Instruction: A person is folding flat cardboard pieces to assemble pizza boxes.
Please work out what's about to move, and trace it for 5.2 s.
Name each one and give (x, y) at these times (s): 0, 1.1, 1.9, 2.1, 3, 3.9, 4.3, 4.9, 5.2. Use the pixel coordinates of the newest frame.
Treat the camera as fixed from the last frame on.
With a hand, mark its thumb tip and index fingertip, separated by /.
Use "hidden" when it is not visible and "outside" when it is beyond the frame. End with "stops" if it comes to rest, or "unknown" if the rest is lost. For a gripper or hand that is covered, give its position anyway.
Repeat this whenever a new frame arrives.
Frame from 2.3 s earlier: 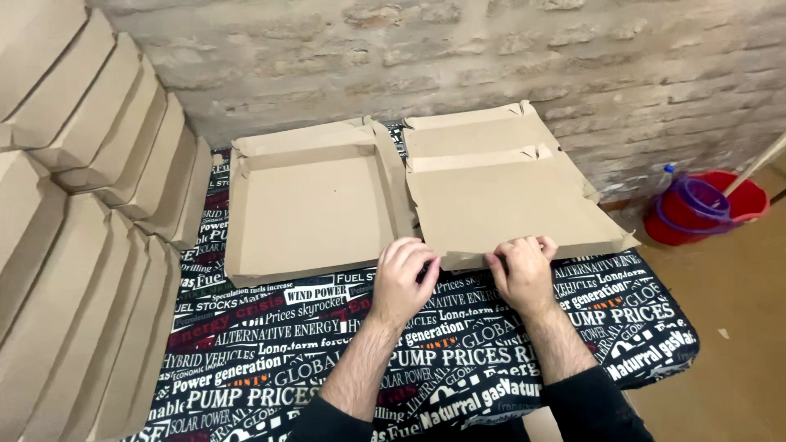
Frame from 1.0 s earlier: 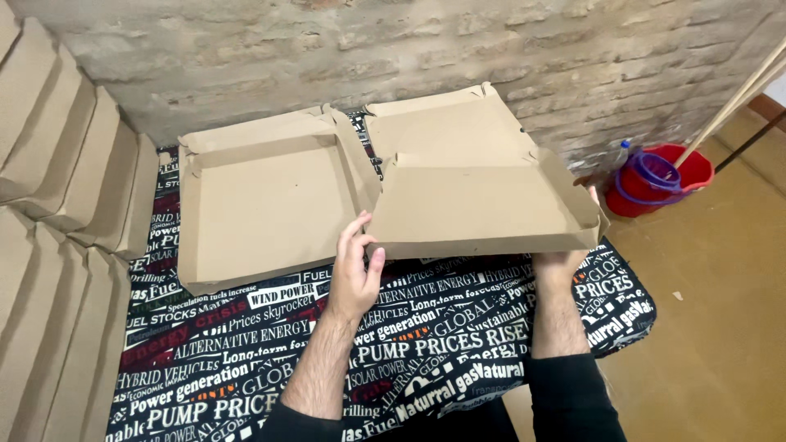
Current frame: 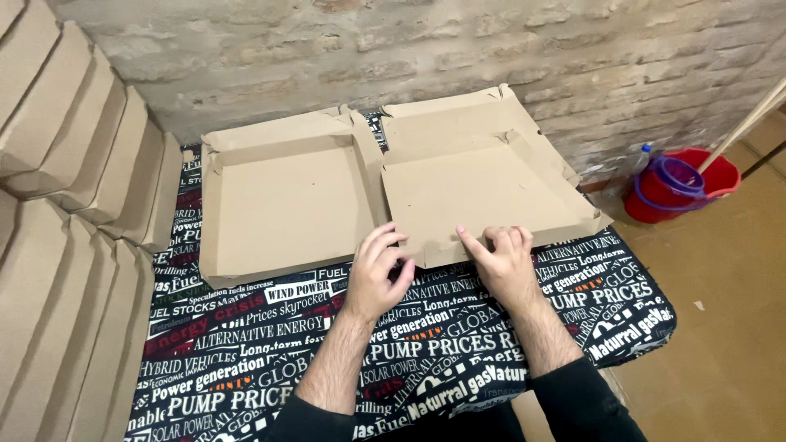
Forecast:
brown cardboard pizza box lid: (481, 199) (477, 198) (456, 191) (444, 195) (479, 199) (483, 201) (470, 199) (468, 203) (495, 200)
left hand: (415, 261)/(409, 261) (423, 258)/(414, 251) (421, 269)/(403, 225) (420, 262)/(421, 248) (422, 270)/(414, 270) (426, 265)/(424, 263) (421, 260)/(413, 254) (368, 233)/(335, 208) (430, 272)/(416, 232)
right hand: (480, 244)/(462, 232) (489, 239)/(509, 214) (495, 239)/(491, 230) (454, 271)/(458, 247) (478, 245)/(484, 251) (466, 255)/(472, 259) (503, 233)/(514, 232) (532, 229)/(555, 213) (482, 252)/(466, 243)

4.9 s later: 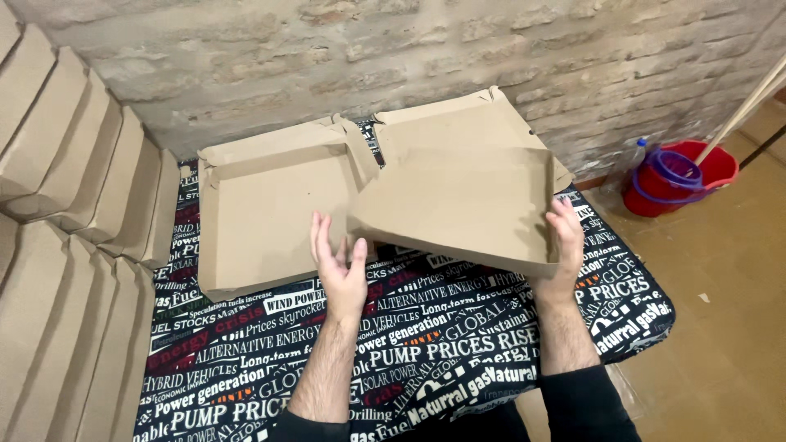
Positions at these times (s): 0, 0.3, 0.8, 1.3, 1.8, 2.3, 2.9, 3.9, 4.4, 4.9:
brown cardboard pizza box lid: (461, 206) (487, 202) (469, 202) (465, 201) (465, 203) (467, 205) (466, 201) (372, 96) (261, 158) (257, 190)
left hand: (363, 241)/(329, 218) (424, 277)/(409, 238) (421, 268)/(417, 257) (397, 257)/(396, 253) (407, 260)/(405, 247) (415, 280)/(409, 257) (417, 276)/(415, 262) (254, 297)/(239, 285) (252, 297)/(242, 290) (248, 299)/(239, 288)
right hand: (525, 230)/(547, 213) (478, 255)/(461, 247) (484, 253)/(479, 238) (489, 254)/(491, 241) (489, 254)/(489, 244) (489, 255)/(491, 245) (500, 232)/(499, 227) (393, 124)/(406, 94) (300, 169)/(291, 139) (288, 213)/(275, 190)

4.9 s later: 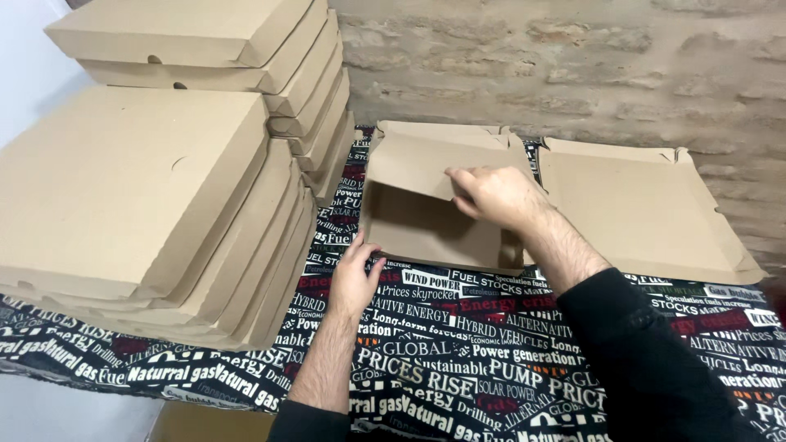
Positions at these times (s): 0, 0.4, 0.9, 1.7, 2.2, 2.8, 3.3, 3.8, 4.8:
brown cardboard pizza box lid: (440, 172) (444, 197) (449, 200) (449, 203) (447, 204) (450, 205) (457, 190) (200, 7) outside
left hand: (383, 263)/(379, 250) (379, 261)/(344, 223) (382, 263)/(379, 232) (379, 263)/(375, 231) (381, 251)/(363, 229) (368, 248)/(348, 232) (429, 250)/(399, 235) (43, 101)/(36, 102) (130, 9)/(39, 20)
right hand: (458, 201)/(454, 178) (444, 257)/(433, 235) (486, 279)/(476, 226) (520, 278)/(516, 250) (515, 260)/(525, 254) (512, 266)/(504, 268) (537, 267)/(509, 261) (519, 268)/(509, 266) unknown

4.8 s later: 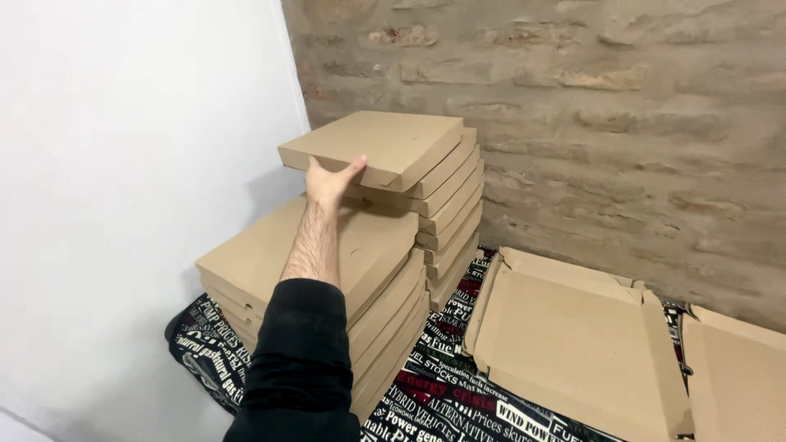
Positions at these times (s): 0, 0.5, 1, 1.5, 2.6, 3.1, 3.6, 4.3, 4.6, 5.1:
flat brown cardboard pizza box blank: (575, 344) (575, 344) (575, 344) (561, 340) (616, 400) (617, 395) (622, 398) (604, 385) (622, 411) (613, 409)
left hand: (362, 158)/(309, 157) (381, 165)/(334, 163) (561, 244)/(554, 218) (588, 426)/(585, 426) outside outside outside (546, 440)/(540, 433) (525, 432)/(514, 426) (532, 430)/(518, 385)

